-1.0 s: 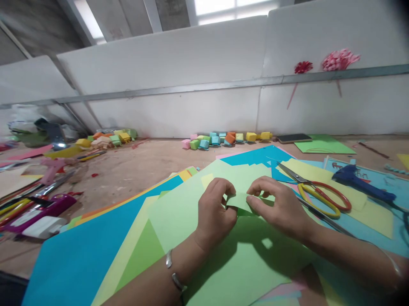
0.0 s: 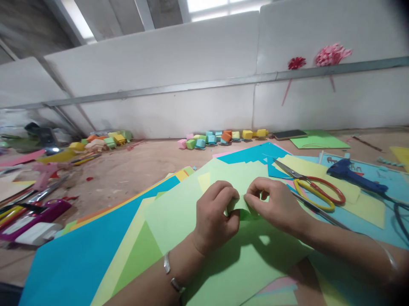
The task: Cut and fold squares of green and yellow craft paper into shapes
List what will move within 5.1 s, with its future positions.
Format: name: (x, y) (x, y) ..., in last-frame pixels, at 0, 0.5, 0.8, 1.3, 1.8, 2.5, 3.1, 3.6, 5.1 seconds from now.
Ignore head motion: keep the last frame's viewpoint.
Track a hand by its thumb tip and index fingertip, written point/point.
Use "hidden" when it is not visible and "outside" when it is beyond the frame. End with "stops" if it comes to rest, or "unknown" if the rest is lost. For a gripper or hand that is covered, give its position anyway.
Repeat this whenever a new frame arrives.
folded green paper box: (242, 206) (241, 206) (240, 202) (241, 207) (240, 208) (242, 186) (241, 191) (246, 193) (252, 197)
left hand: (228, 212)/(238, 203) (225, 209)/(234, 206) (232, 207)/(240, 195) (240, 207)/(247, 202) (229, 199)/(237, 200) (231, 196)/(241, 197) (229, 200)/(241, 199) (230, 185)/(252, 187) (248, 194)/(255, 191)
right hand: (249, 195)/(251, 203) (245, 204)/(243, 207) (250, 199)/(244, 200) (245, 197)/(234, 195) (246, 197)/(233, 188) (246, 196)/(243, 196) (243, 199)/(239, 191) (244, 194)/(244, 172) (252, 193)/(244, 166)

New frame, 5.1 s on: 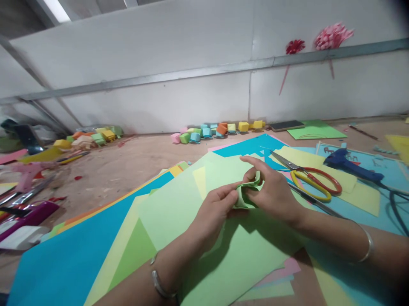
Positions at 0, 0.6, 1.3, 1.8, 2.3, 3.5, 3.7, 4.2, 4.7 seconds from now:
folded green paper box: (248, 190) (244, 185) (246, 191) (244, 192) (238, 197) (233, 194) (232, 194) (238, 194) (240, 207)
left hand: (244, 188)/(252, 184) (240, 187)/(241, 184) (239, 191)/(240, 191) (238, 192)/(235, 193) (227, 199)/(238, 202) (229, 199)/(236, 199) (226, 194)/(230, 198) (230, 200)/(231, 205) (225, 206)/(234, 202)
right hand: (248, 187)/(239, 159) (248, 185)/(239, 167) (248, 192)/(244, 191) (242, 192)/(240, 196) (243, 196)/(247, 198) (244, 201)/(238, 200) (240, 196)/(235, 199) (248, 198)/(249, 198) (252, 199)/(242, 203)

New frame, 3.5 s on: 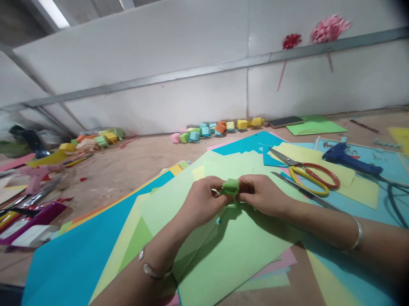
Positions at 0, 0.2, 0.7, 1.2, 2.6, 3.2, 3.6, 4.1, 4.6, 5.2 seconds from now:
folded green paper box: (231, 190) (230, 191) (236, 190) (238, 204) (239, 205) (239, 209) (240, 210) (241, 210) (245, 210) (256, 159)
left hand: (227, 196)/(234, 195) (224, 191)/(228, 195) (229, 197)/(230, 201) (223, 202)/(232, 199) (232, 200)/(238, 177) (236, 178)/(249, 199) (239, 178)/(251, 197) (234, 176)/(254, 203) (242, 181)/(257, 202) (198, 160)/(208, 165)
right hand: (242, 197)/(236, 196) (238, 192)/(233, 195) (246, 194)/(247, 194) (249, 195)/(240, 200) (245, 195)/(241, 196) (247, 194)/(248, 204) (246, 195)/(249, 204) (245, 194)/(249, 204) (250, 200)/(253, 210) (261, 157)/(266, 160)

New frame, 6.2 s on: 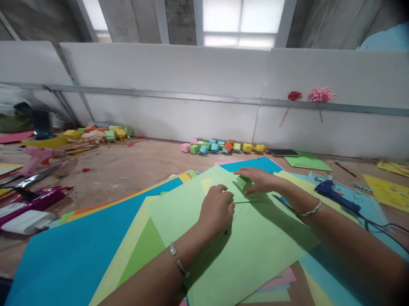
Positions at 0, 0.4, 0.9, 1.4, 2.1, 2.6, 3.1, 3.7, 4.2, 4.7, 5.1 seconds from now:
folded green paper box: (244, 183) (239, 194) (240, 198) (244, 204) (244, 205) (254, 174) (248, 169) (248, 170) hidden hidden hidden
light green paper squares: (233, 189) (233, 189) (233, 189) (233, 189) (233, 189) (233, 189) (233, 189) (247, 169) (263, 149) (252, 161) (240, 175)
yellow paper square: hidden hidden hidden hidden hidden hidden hidden hidden (226, 192) (228, 192) (244, 204)
yellow paper square: (206, 184) (206, 184) (206, 184) (206, 184) (206, 184) (206, 184) (206, 184) (206, 184) (206, 184) (224, 191) (244, 202)
left hand: (230, 204)/(233, 199) (239, 199)/(235, 188) (234, 207)/(237, 205) (232, 210)/(237, 208) (236, 211)/(237, 212) (219, 193)/(223, 177) (228, 202)/(226, 192) (227, 197)/(226, 184) (226, 200)/(221, 186) (232, 202)/(227, 208) (237, 200)/(237, 207)
right hand: (245, 193)/(233, 174) (237, 205)/(230, 180) (250, 203)/(241, 202) (247, 215)/(242, 213) (249, 210)/(248, 210) (254, 178)/(258, 180) (246, 168)/(247, 164) unknown

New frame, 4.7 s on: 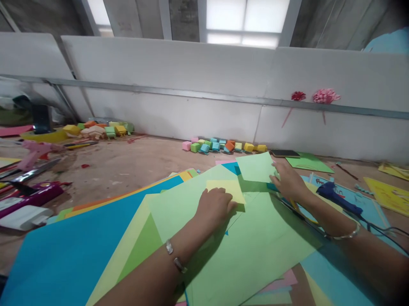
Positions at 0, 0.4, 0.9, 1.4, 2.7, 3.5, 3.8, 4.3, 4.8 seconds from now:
light green paper squares: (257, 162) (245, 176) stops
yellow paper square: (230, 192) (246, 204) (245, 203) (244, 191) (250, 191) (249, 188) (243, 202) (244, 195) (248, 193)
yellow paper square: (227, 190) (246, 202) (243, 202) (241, 191) (212, 189) (222, 191) stops
left hand: (234, 202)/(228, 208) (239, 201)/(239, 208) (240, 202)/(238, 191) (241, 193)/(230, 174) (211, 178)/(209, 172) (227, 173)/(223, 176) (236, 199)/(227, 185) (240, 211)/(243, 201) (247, 198)/(241, 195)

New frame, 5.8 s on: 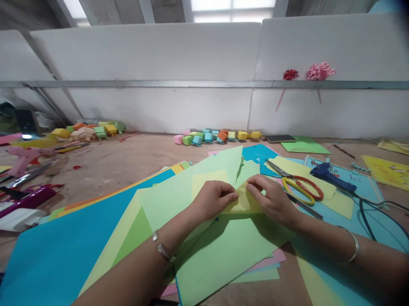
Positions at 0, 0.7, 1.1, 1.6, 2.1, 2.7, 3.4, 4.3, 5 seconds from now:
yellow paper square: (243, 201) (244, 201) (243, 200) (243, 202) (242, 204) (244, 205) (241, 207) (242, 209) (258, 205)
left hand: (236, 195)/(236, 204) (234, 206)/(234, 202) (232, 205)/(234, 206) (234, 210)/(232, 203) (231, 210)/(232, 209) (227, 211)/(228, 221) (258, 238)/(239, 221) (248, 205)/(249, 206) (248, 213)/(249, 206)
right hand: (248, 184)/(247, 190) (249, 181)/(250, 188) (250, 181)/(251, 188) (248, 183)/(250, 190) (247, 186)/(249, 193) (246, 187)/(247, 191) (246, 187)/(248, 192) (245, 188)/(248, 192) (262, 182)/(259, 188)

